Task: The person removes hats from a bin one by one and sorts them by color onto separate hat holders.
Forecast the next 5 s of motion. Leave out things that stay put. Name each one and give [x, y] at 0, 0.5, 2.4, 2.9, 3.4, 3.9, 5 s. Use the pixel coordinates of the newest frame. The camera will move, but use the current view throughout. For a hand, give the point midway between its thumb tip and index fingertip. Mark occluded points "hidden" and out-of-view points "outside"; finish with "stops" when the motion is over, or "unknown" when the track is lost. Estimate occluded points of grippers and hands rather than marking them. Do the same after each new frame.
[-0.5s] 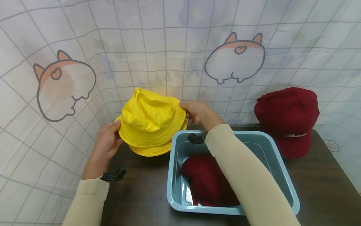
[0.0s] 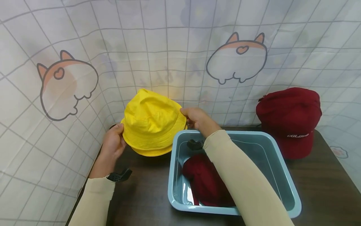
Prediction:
dark red baseball cap: [209, 182] [209, 182] [209, 182] [209, 182] [209, 182] [209, 182] [224, 191]
right hand: [179, 113] [181, 116] [185, 130] [188, 130] [189, 118] [197, 118] [194, 173]

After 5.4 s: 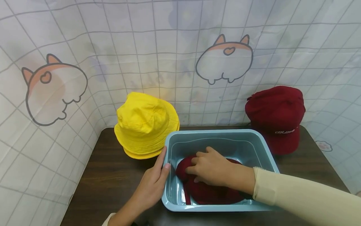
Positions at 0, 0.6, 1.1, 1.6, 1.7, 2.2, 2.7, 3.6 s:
dark red baseball cap: [212, 185] [214, 183] [211, 178] [210, 167] [212, 165] [231, 128] [270, 92] [300, 63]
right hand: [190, 175] [197, 170] [202, 159] [211, 145] [214, 141] [245, 99] [295, 47] [329, 11]

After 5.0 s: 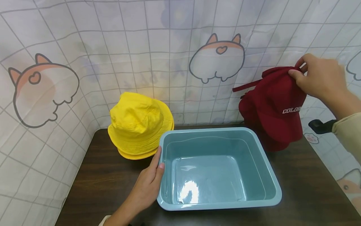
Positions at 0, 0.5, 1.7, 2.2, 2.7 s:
dark red baseball cap: [279, 103] [277, 109] [272, 111] stops
right hand: [291, 72] [292, 85] [283, 95] [320, 91] unknown

